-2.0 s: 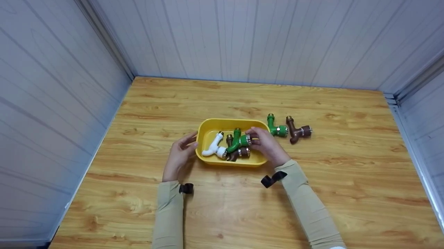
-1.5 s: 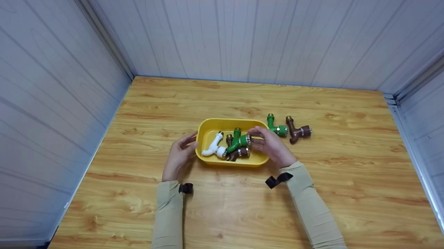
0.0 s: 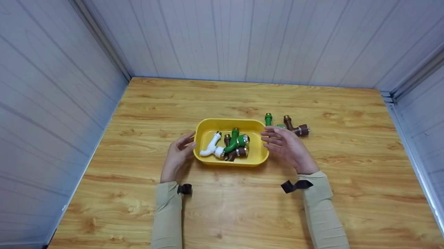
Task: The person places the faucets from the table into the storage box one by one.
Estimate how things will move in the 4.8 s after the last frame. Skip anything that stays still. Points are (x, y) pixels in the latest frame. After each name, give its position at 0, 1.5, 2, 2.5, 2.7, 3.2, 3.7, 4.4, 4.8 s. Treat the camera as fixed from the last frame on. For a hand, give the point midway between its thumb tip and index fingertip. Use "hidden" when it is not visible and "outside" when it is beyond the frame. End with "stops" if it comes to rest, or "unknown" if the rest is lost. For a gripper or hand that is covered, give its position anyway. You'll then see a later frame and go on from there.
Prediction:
right hand: (267, 127) (300, 132) (308, 136) (313, 136) (315, 135) (314, 132) (313, 128) (308, 124) (307, 123)

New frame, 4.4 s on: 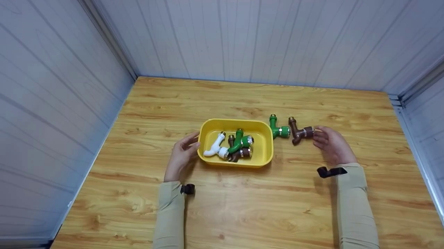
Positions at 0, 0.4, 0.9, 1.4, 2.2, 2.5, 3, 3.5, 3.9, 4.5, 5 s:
brown faucet: (299, 133) (297, 133) (296, 133) (296, 133) (296, 133) (295, 133) (295, 133) (299, 136) (301, 139) stops
right hand: (314, 126) (312, 125) (311, 125) (309, 124) (304, 126) (303, 127) (303, 127) (307, 130) (308, 133) (309, 136) (310, 137)

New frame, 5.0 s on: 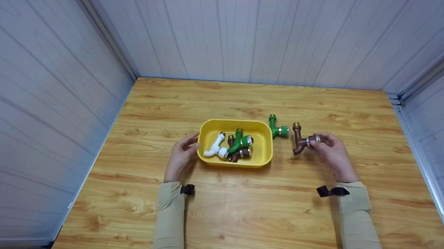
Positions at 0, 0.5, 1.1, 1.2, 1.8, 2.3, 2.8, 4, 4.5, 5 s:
brown faucet: (302, 142) (300, 143) (296, 143) (296, 144) (290, 144) (288, 144) (283, 144) (265, 145) (260, 144) (252, 146)
right hand: (309, 137) (308, 138) (305, 139) (304, 139) (300, 139) (297, 140) (292, 140) (273, 139) (268, 139) (261, 140)

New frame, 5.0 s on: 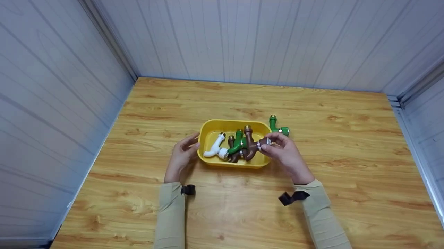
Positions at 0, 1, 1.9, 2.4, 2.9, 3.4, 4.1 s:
brown faucet: (253, 147) (249, 146) (247, 147) (244, 149) (241, 150) (237, 149) (234, 150)
right hand: (261, 141) (258, 139) (256, 142) (252, 142) (249, 142) (246, 142) (242, 143)

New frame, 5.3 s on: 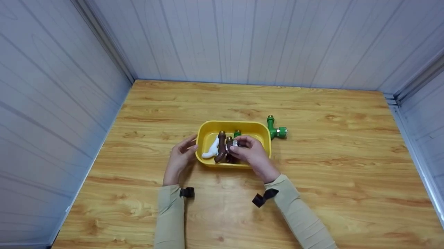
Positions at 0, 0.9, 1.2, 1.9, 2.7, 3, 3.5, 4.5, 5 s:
brown faucet: (223, 150) (216, 149) (215, 150) (214, 149) (214, 149) (213, 149) (213, 149) (210, 146) (210, 146)
right hand: (230, 143) (222, 141) (220, 142) (218, 142) (222, 137) (223, 137) (226, 137) (235, 138) (240, 136)

